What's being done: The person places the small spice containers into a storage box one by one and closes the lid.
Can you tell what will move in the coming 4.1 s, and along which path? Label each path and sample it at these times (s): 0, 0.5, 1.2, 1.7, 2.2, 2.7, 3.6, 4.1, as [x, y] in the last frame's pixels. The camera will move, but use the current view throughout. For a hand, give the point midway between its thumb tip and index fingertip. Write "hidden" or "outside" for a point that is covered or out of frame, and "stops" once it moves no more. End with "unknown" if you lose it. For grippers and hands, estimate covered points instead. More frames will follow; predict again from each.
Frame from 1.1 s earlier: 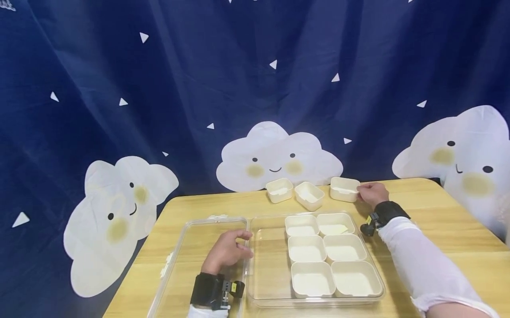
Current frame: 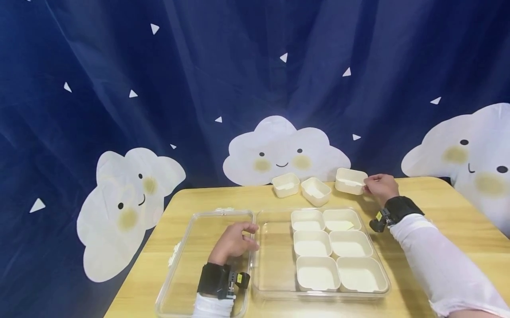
small cream plastic container: [351, 181] [352, 181] [350, 178] [349, 179] [345, 180] [341, 182] [333, 186] [331, 188]
right hand: [366, 181] [368, 181] [367, 176] [365, 175] [361, 175] [358, 177] [349, 180] [347, 182]

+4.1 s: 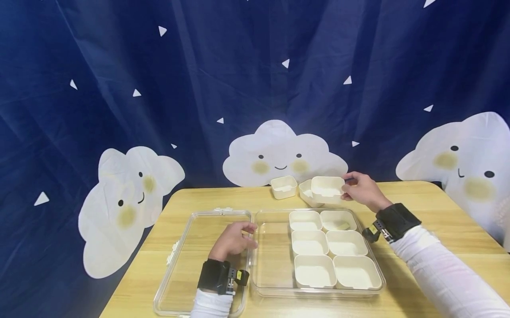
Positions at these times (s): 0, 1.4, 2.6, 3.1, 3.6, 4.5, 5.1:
small cream plastic container: [328, 189] [314, 196] [299, 203] [292, 207] [286, 209] [278, 214] [276, 216]
right hand: [343, 183] [328, 190] [312, 196] [304, 199] [298, 201] [292, 206] [289, 207]

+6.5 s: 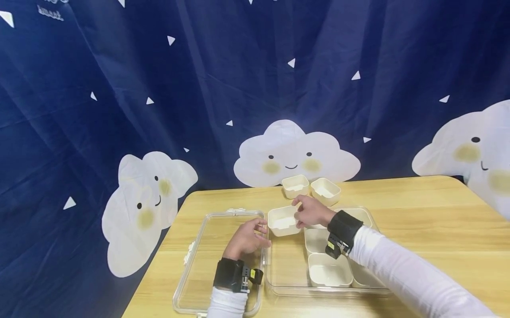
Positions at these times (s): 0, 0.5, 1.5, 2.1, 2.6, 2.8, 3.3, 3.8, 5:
right hand: [294, 213] [293, 215] [293, 222] [292, 222] [292, 221] [291, 220] [293, 210] [298, 203] [317, 190]

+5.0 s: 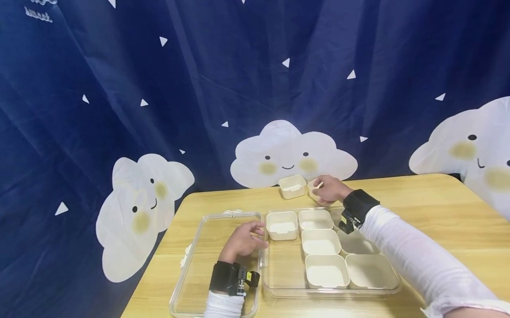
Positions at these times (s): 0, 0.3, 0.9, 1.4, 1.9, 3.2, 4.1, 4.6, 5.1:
right hand: [313, 190] [320, 188] [334, 191] [336, 189] [336, 192] [337, 192] [338, 192] [340, 188] [340, 187]

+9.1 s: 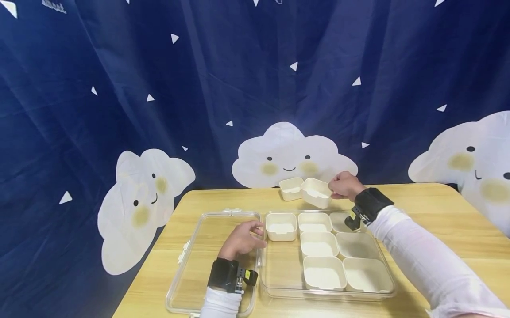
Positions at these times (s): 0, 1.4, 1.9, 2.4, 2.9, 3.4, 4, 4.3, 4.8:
small cream plastic container: [316, 193] [313, 195] [311, 197] [309, 200] [307, 201] [306, 204] [304, 208] [303, 210] [300, 214]
right hand: [332, 189] [326, 189] [324, 191] [322, 193] [321, 194] [319, 197] [316, 200] [315, 203] [313, 206]

